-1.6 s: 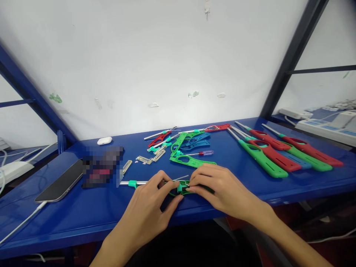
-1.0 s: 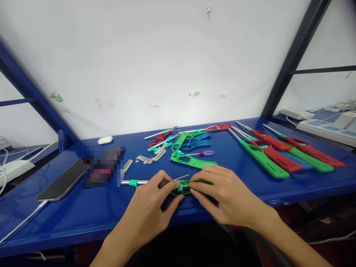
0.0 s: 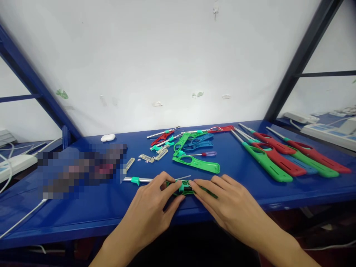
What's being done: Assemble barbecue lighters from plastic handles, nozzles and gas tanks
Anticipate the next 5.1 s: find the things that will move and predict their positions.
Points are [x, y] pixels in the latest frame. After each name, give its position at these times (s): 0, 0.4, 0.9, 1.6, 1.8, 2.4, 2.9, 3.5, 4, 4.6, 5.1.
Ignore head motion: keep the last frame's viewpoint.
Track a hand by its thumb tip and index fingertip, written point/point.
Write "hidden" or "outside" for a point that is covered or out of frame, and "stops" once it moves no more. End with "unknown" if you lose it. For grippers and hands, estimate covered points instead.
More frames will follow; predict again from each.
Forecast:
left hand: [180, 195]/[184, 188] [179, 193]/[183, 189] [177, 190]/[181, 190] [175, 188]/[180, 191] [174, 190]/[180, 194] [174, 195]/[185, 192] [173, 198]/[187, 177] [167, 184]/[174, 183] [168, 186]/[178, 187] [166, 187]/[184, 182] [164, 188]/[184, 183]
right hand: [208, 192]/[190, 185] [204, 192]/[189, 186] [193, 190]/[190, 192] [191, 190]/[188, 192] [193, 192]/[189, 192] [195, 194]/[189, 188] [196, 196]/[192, 190] [194, 198]/[186, 189] [193, 197]/[187, 180] [194, 197]/[188, 182] [193, 195]/[191, 189]

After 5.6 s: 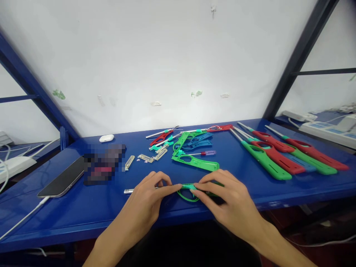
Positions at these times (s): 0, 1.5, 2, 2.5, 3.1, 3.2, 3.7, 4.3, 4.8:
clear gas tank: [161, 154] [161, 154] [157, 157] [163, 155] [196, 185] [197, 185] [194, 187] [185, 189] [183, 191]
left hand: [159, 190]/[186, 186] [135, 155]/[138, 159] [137, 157]/[138, 163] [141, 154]/[141, 158] [170, 185]/[177, 187] [171, 187]/[179, 187] [171, 188]/[180, 189] [167, 189]/[174, 204] [166, 186]/[168, 209]
right hand: [195, 189]/[194, 189] [175, 162]/[165, 160] [160, 154]/[159, 156] [164, 159]/[165, 153] [190, 191]/[187, 182] [191, 188]/[188, 180] [190, 189]/[185, 183] [188, 195]/[184, 190] [185, 197]/[182, 195]

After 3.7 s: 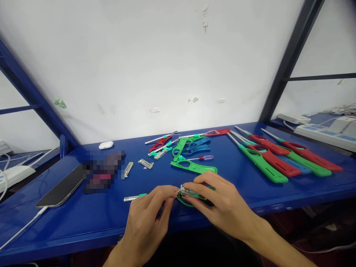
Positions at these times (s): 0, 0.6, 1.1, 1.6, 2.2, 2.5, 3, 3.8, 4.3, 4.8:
green lighter body with metal nozzle: [184, 200] [184, 200] [184, 200] [184, 200] [197, 196] [198, 196] [200, 196] stops
clear gas tank: [192, 193] [183, 195] [182, 198] [226, 181] [220, 187] [222, 186] [218, 185] [214, 185] stops
left hand: [170, 194]/[179, 195] [166, 196]/[173, 210] [165, 193]/[167, 216] [181, 182]/[191, 179] [192, 184]/[194, 193] [191, 185]/[195, 192] [196, 184]/[202, 188] [197, 185]/[202, 191] [196, 182]/[199, 187] [197, 185]/[201, 191]
right hand: [188, 195]/[184, 189] [187, 201]/[183, 196] [184, 203]/[181, 201] [218, 181]/[214, 176] [211, 191]/[206, 185] [213, 188]/[208, 182] [213, 188]/[206, 183] stops

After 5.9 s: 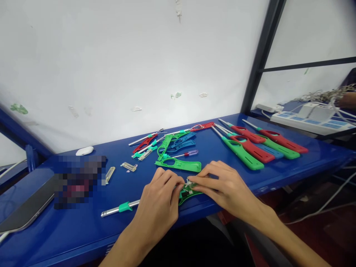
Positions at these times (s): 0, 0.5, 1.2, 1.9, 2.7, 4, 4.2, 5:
green lighter body with metal nozzle: [181, 195] [173, 195] [175, 195] [175, 196] [177, 196] [178, 197] [178, 197] [172, 194]
clear gas tank: [196, 181] [198, 182] [201, 185] [200, 187] [198, 189] [195, 189] [196, 189] [195, 186]
left hand: [180, 183]/[184, 189] [174, 194]/[176, 180] [175, 198]/[181, 188] [175, 198]/[181, 190] [174, 198]/[183, 190] [170, 199]/[190, 190] [170, 199]/[190, 190] [172, 198]/[179, 183]
right hand: [195, 186]/[188, 181] [194, 185]/[189, 179] [196, 187]/[189, 186] [196, 189]/[188, 188] [196, 191]/[188, 188] [202, 196]/[193, 186] [203, 198]/[194, 188] [208, 188]/[195, 178]

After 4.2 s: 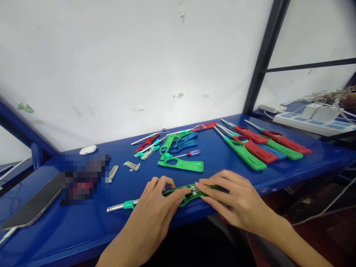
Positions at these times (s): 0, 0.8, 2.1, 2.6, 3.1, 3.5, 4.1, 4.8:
green lighter body with metal nozzle: [181, 196] [175, 193] [175, 193] [169, 195] [169, 195] [170, 195] stops
green handle cover half: [181, 165] [181, 165] [181, 165] [180, 166] [184, 173] [187, 181] [187, 190] [187, 191]
left hand: [172, 198]/[193, 189] [174, 197]/[181, 182] [175, 197]/[182, 182] [151, 186]/[163, 176] [152, 188]/[162, 175] [158, 191]/[165, 184] [158, 192]/[167, 188] [156, 193]/[167, 187]
right hand: [206, 197]/[196, 187] [210, 188]/[198, 178] [210, 170]/[201, 173] [195, 169]/[189, 166] [201, 158]/[197, 164] [202, 184]/[195, 173] [202, 191]/[196, 183] [202, 193]/[196, 186]

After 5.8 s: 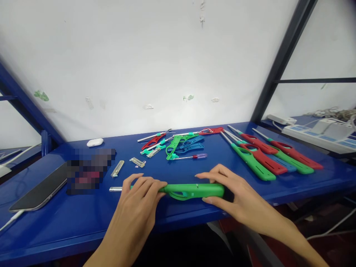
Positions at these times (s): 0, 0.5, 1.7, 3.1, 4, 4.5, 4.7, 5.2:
green lighter body with metal nozzle: [177, 191] [179, 195] [180, 194] [187, 205] [183, 200] [181, 201] stops
green handle cover half: [194, 189] [193, 192] [194, 192] [200, 206] [198, 203] [197, 205] stops
left hand: [160, 188]/[168, 187] [175, 201]/[181, 185] [173, 193]/[181, 189] [182, 205]/[193, 199] [177, 202]/[184, 192] [167, 197]/[180, 192] [172, 200]/[183, 196] [167, 196]/[179, 191]
right hand: [207, 195]/[197, 179] [200, 197]/[196, 192] [198, 199]/[193, 190] [200, 215]/[190, 202] [198, 207]/[192, 198] [197, 212]/[191, 198] [198, 209]/[190, 197] [199, 207]/[190, 195]

